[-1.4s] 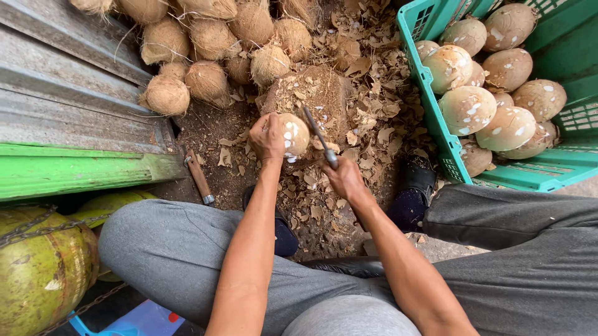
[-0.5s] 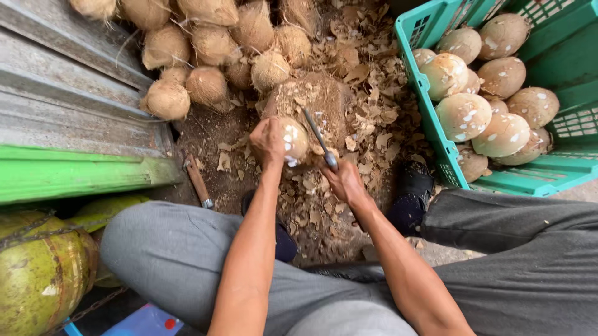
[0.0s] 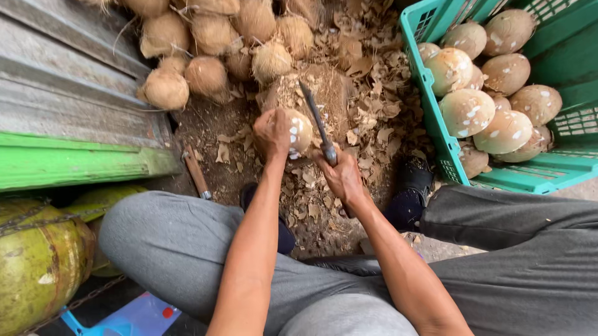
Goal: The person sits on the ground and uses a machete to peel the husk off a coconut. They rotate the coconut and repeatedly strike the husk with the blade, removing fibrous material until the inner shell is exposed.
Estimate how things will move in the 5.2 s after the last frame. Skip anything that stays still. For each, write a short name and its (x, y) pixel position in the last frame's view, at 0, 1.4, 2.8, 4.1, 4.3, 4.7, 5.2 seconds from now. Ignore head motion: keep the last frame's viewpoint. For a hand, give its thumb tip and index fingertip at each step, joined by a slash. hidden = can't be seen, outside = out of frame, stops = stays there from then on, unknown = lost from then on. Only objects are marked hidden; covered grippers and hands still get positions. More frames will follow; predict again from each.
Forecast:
machete with dark wooden handle: (327, 147) (329, 143) (328, 151) (321, 154) (330, 146) (315, 159) (328, 154)

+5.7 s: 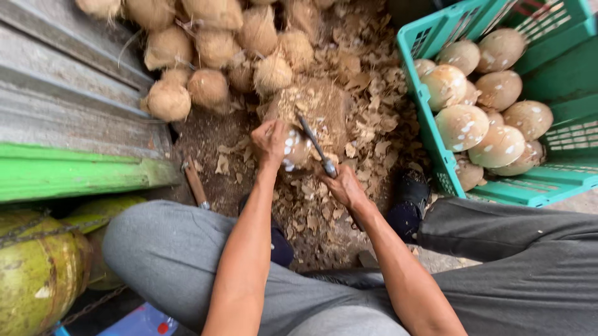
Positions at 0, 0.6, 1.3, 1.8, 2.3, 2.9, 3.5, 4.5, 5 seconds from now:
left hand: (287, 121)/(287, 125) (278, 119)/(279, 134) (277, 129)/(279, 127) (275, 133)/(272, 133) (271, 130)/(275, 135) (275, 127)/(278, 133) (274, 128)/(276, 133) (280, 126)/(287, 131) (283, 128)/(285, 134)
right hand: (318, 172)/(329, 186) (313, 166)/(322, 181) (325, 181)/(336, 181) (320, 179)/(332, 189) (318, 170)/(328, 183) (322, 169)/(327, 182) (320, 165)/(329, 180) (318, 167)/(323, 168) (330, 169)/(330, 184)

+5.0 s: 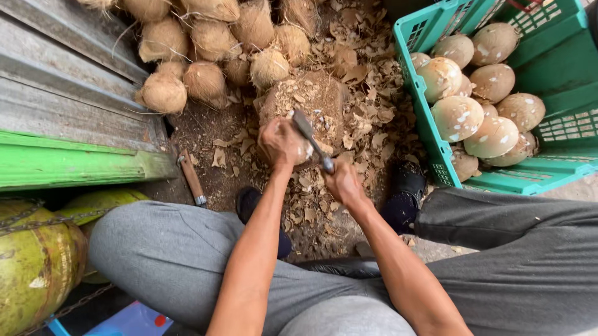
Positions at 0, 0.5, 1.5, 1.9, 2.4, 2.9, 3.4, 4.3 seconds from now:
machete with dark wooden handle: (325, 161) (338, 162) (338, 152) (342, 150) (334, 159) (323, 163) stops
left hand: (282, 124)/(284, 130) (284, 124)/(283, 128) (280, 113)/(284, 124) (281, 120)/(282, 125) (278, 119)/(275, 121) (277, 116)/(279, 119) (275, 118)/(281, 124) (291, 122)/(288, 125)
right hand: (330, 165)/(329, 180) (325, 164)/(336, 175) (328, 159)/(338, 175) (330, 163)/(341, 176) (322, 164)/(331, 172) (318, 168)/(325, 180) (318, 163)/(329, 172) (326, 164)/(329, 177)

